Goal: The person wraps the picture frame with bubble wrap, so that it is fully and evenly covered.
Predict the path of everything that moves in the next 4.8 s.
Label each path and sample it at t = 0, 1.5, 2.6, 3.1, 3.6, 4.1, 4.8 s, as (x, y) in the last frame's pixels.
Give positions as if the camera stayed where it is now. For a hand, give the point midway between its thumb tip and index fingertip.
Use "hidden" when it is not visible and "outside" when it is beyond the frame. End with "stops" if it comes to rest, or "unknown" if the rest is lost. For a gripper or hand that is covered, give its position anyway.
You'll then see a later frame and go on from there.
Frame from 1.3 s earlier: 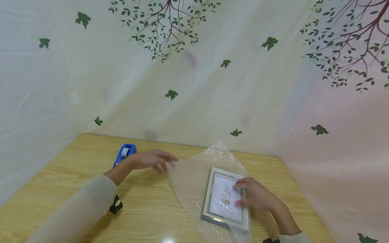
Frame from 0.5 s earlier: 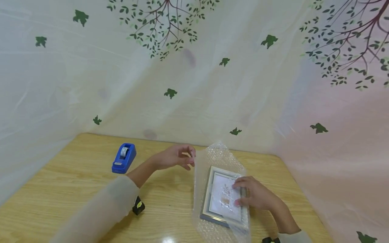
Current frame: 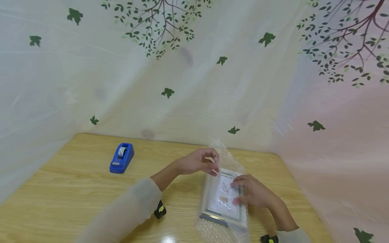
left hand: (217, 166) (236, 189) (221, 177) (210, 175) stops
right hand: (233, 193) (239, 187) (239, 187) (240, 187) (238, 187) (238, 189) (239, 199)

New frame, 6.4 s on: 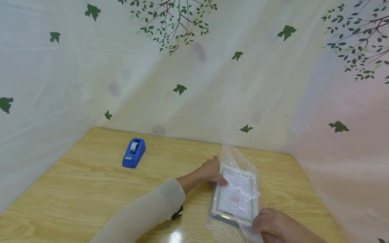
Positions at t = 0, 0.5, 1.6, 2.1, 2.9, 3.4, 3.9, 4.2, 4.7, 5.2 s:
right hand: (256, 235) (249, 238) (253, 233) (258, 221) (259, 214) (256, 212) (244, 197) (246, 194) (249, 192) (250, 190)

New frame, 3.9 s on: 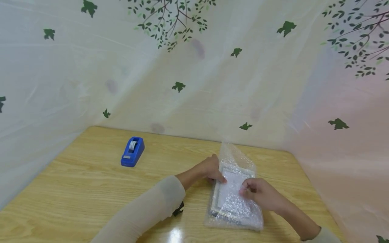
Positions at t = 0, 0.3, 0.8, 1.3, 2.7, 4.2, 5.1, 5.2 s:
left hand: (220, 171) (220, 170) (220, 168) (221, 169) (220, 169) (221, 171) (233, 205) (233, 206)
right hand: (241, 194) (243, 192) (246, 189) (247, 187) (244, 189) stops

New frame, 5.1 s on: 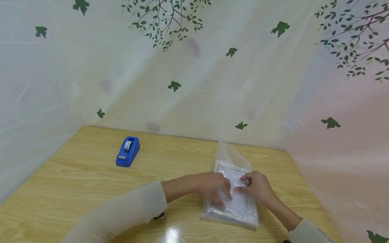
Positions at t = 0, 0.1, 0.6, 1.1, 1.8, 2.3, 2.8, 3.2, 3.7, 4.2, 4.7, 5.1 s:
left hand: (229, 204) (228, 204) (228, 205) (228, 205) (217, 155) (218, 154) (219, 161) (218, 159) (223, 161) (224, 171) (220, 173) (219, 174)
right hand: (238, 185) (238, 186) (244, 184) (246, 187) stops

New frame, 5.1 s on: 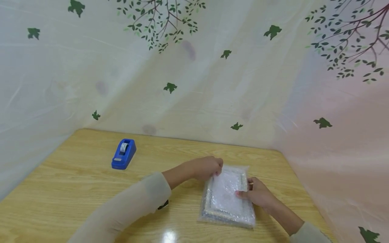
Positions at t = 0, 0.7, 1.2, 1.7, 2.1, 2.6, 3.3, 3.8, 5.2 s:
left hand: (215, 175) (221, 179) (220, 184) (217, 186) (213, 187) (218, 200) (218, 207) (223, 208) (223, 208)
right hand: (240, 188) (241, 188) (240, 187) (238, 182) (234, 183) (235, 184) (235, 185) (235, 185) (231, 189)

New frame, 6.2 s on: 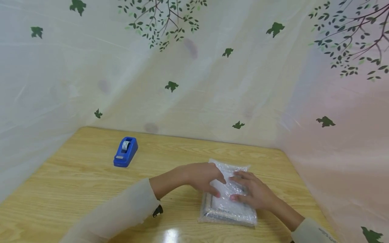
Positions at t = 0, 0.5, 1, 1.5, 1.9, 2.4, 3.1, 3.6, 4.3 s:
left hand: (222, 190) (182, 157) (139, 143) (121, 151) (122, 152) (125, 155) (126, 157) stops

